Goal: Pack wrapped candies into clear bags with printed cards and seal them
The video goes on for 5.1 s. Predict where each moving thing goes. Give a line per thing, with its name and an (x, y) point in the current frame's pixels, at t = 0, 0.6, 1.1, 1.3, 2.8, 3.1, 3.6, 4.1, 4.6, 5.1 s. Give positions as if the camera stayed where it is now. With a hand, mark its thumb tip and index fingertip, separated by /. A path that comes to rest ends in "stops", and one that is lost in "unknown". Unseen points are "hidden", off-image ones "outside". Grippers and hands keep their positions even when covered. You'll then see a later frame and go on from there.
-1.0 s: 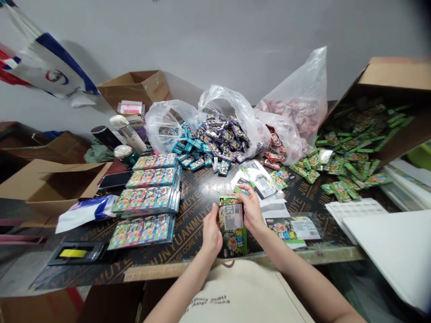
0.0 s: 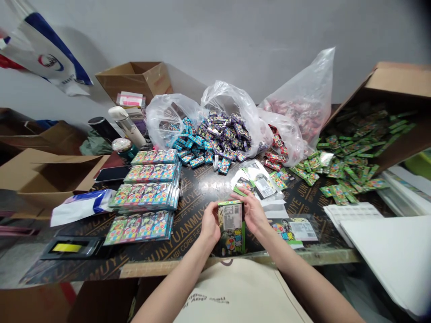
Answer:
clear bag with printed card: (232, 228) (233, 230) (234, 230) (235, 230) (229, 215) stops
white sticker sheet: (276, 213) (276, 213) (276, 213) (276, 213) (279, 228) (280, 227) (282, 233) (276, 242) (276, 239) (279, 243)
left hand: (218, 201)/(223, 204) (230, 206)/(229, 205) (229, 205)/(230, 205) (230, 203)/(229, 203) (270, 222)/(265, 218) (269, 222)/(267, 217) (265, 209)/(262, 214) (267, 220)/(263, 220) (264, 219)/(258, 217) (264, 215)/(261, 219)
right hand: (241, 198)/(241, 190) (243, 203)/(239, 201) (242, 202)/(239, 202) (243, 201)/(241, 202) (291, 231)/(286, 215) (292, 226)/(288, 217) (292, 214)/(288, 212) (269, 219)/(264, 215) (270, 214)/(266, 202) (265, 217)/(258, 203)

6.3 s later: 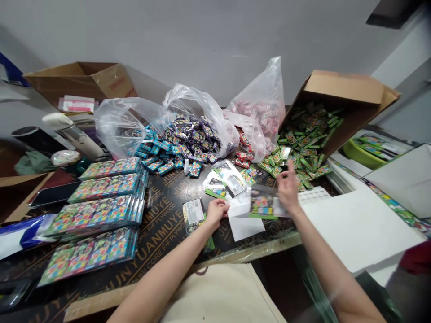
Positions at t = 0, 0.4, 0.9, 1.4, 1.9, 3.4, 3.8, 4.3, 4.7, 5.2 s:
clear bag with printed card: (195, 220) (196, 232) (198, 235) (196, 237) (194, 237) (197, 233) (193, 239) stops
clear bag with printed card: (273, 205) (260, 222) stops
left hand: (229, 205)/(227, 204) (195, 206)/(194, 200) (195, 205)/(195, 202) (195, 211)/(200, 208) (195, 210)/(196, 208) (189, 222)/(183, 204) (194, 214)/(197, 212) (195, 216)/(196, 215) (191, 220)/(193, 216) (198, 218)/(194, 213)
right hand: (273, 180)/(280, 166) (254, 192)/(261, 177) (216, 190)/(226, 167) (211, 188)/(217, 167) (198, 200)/(201, 174) (199, 216)/(201, 187) (204, 206)/(204, 191) (206, 194)/(205, 190) (191, 209)/(196, 211) (193, 209)/(196, 200)

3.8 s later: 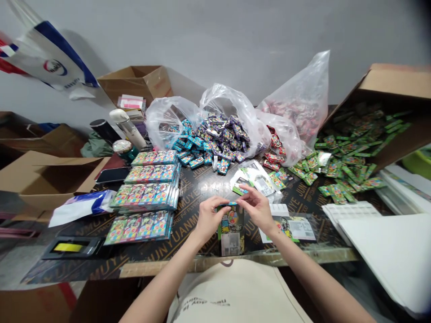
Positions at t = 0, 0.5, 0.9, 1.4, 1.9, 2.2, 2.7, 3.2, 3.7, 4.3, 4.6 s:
clear bag with printed card: (231, 230) (233, 231) (232, 230) (231, 231) (165, 229) (151, 239) (137, 228) stops
filled colorful candy pack: (140, 196) (140, 196) (140, 196) (140, 196) (140, 196) (140, 196) (93, 202) (113, 192) (146, 193) stops
clear bag with printed card: hidden hidden hidden (259, 181) (259, 181) (259, 181) (255, 180) (248, 180) (249, 178) (215, 197) (220, 222)
left hand: (230, 208)/(232, 205) (230, 209)/(232, 209) (227, 212)/(228, 209) (233, 211)/(229, 207) (163, 246)/(172, 231) (149, 257)/(159, 241) (103, 226)/(111, 200) (120, 206)/(125, 179) (180, 211)/(180, 191) (216, 193)/(226, 190) (220, 209)/(234, 211)
right hand: (240, 201)/(240, 187) (244, 190)/(243, 186) (229, 202)/(232, 205) (229, 202)/(231, 194) (253, 188)/(259, 177) (255, 188)/(261, 179) (255, 190)/(258, 181) (253, 191)/(255, 182) (255, 182)/(254, 181) (221, 218)/(215, 212) (230, 198)/(233, 186)

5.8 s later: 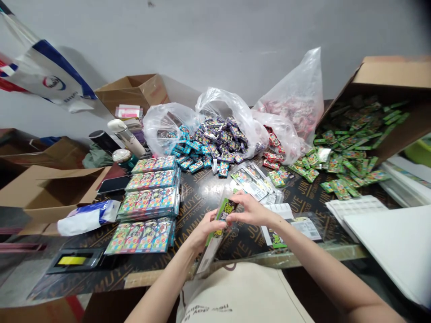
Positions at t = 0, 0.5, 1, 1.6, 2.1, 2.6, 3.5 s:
clear bag with printed card: (215, 234) (218, 228) (223, 221) (230, 218) (236, 233) (235, 235) (238, 232)
left hand: (228, 225)/(233, 215) (222, 210)/(225, 208) (219, 201)/(218, 209) (227, 212)/(226, 203) (228, 206)/(231, 205) (233, 209)/(232, 210) (232, 218)/(232, 218)
right hand: (227, 220)/(229, 214) (229, 204)/(232, 183) (225, 213)/(220, 207) (237, 211)/(232, 201) (240, 204)/(241, 199) (240, 208)/(237, 207) (248, 214)/(243, 210)

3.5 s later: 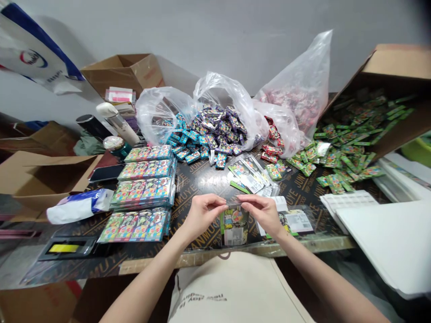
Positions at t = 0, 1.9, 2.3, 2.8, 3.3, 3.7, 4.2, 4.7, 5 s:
clear bag with printed card: (234, 224) (203, 201) (205, 206) (200, 206) (210, 219) (209, 217) (208, 205) (205, 209) (204, 206)
blue wrapped candy: (221, 161) (221, 161) (216, 155) (225, 191) (236, 200) (236, 208) (231, 200) hidden hidden
purple wrapped candy: hidden hidden hidden hidden hidden hidden (215, 155) (222, 148) (223, 155)
left hand: (227, 209)/(228, 210) (208, 218)/(206, 197) (224, 217)/(220, 190) (221, 186)/(225, 193) (222, 214)/(220, 185) (223, 227)/(222, 194) (220, 217)/(217, 185) (220, 220)/(228, 202) (228, 204)/(221, 181)
right hand: (244, 207)/(239, 202) (221, 177)/(216, 166) (220, 160)/(216, 153) (227, 203)/(224, 176) (236, 212)/(232, 189) (238, 222)/(231, 198) (236, 206)/(235, 190) (224, 151)/(226, 146) (227, 158)/(228, 158)

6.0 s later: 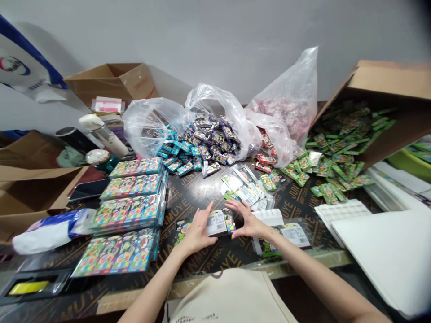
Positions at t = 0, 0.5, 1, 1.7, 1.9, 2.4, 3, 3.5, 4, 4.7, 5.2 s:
clear bag with printed card: (203, 227) (205, 229) (202, 229) (204, 229) (205, 230) (210, 227) (211, 227) (204, 233) (209, 230) (232, 248) (233, 255)
red wrapped candy: (263, 167) (264, 165) (224, 210) (236, 216) (236, 222) (238, 220) hidden hidden hidden hidden hidden
green wrapped candy: (268, 182) (268, 182) (268, 182) (268, 182) (268, 182) (268, 182) (270, 180) (229, 220) (238, 221) hidden hidden
left hand: (214, 236)/(213, 203) (214, 236)/(217, 205) (230, 214)/(227, 211) (214, 240)/(214, 207) (214, 240)/(215, 207) (219, 237)/(216, 205) (222, 236)/(221, 209) (230, 211)/(232, 217) (219, 244)/(218, 209) (218, 225)/(223, 219) (225, 223)/(226, 219)
right hand: (231, 237)/(229, 204) (263, 167)/(264, 154) (233, 204)/(224, 198) (241, 227)/(232, 204) (243, 232)/(233, 207) (240, 235)/(233, 206) (266, 183)/(271, 173) (238, 237)/(237, 205) (241, 236)/(237, 209) (232, 205)/(239, 192) (240, 215)/(238, 210)

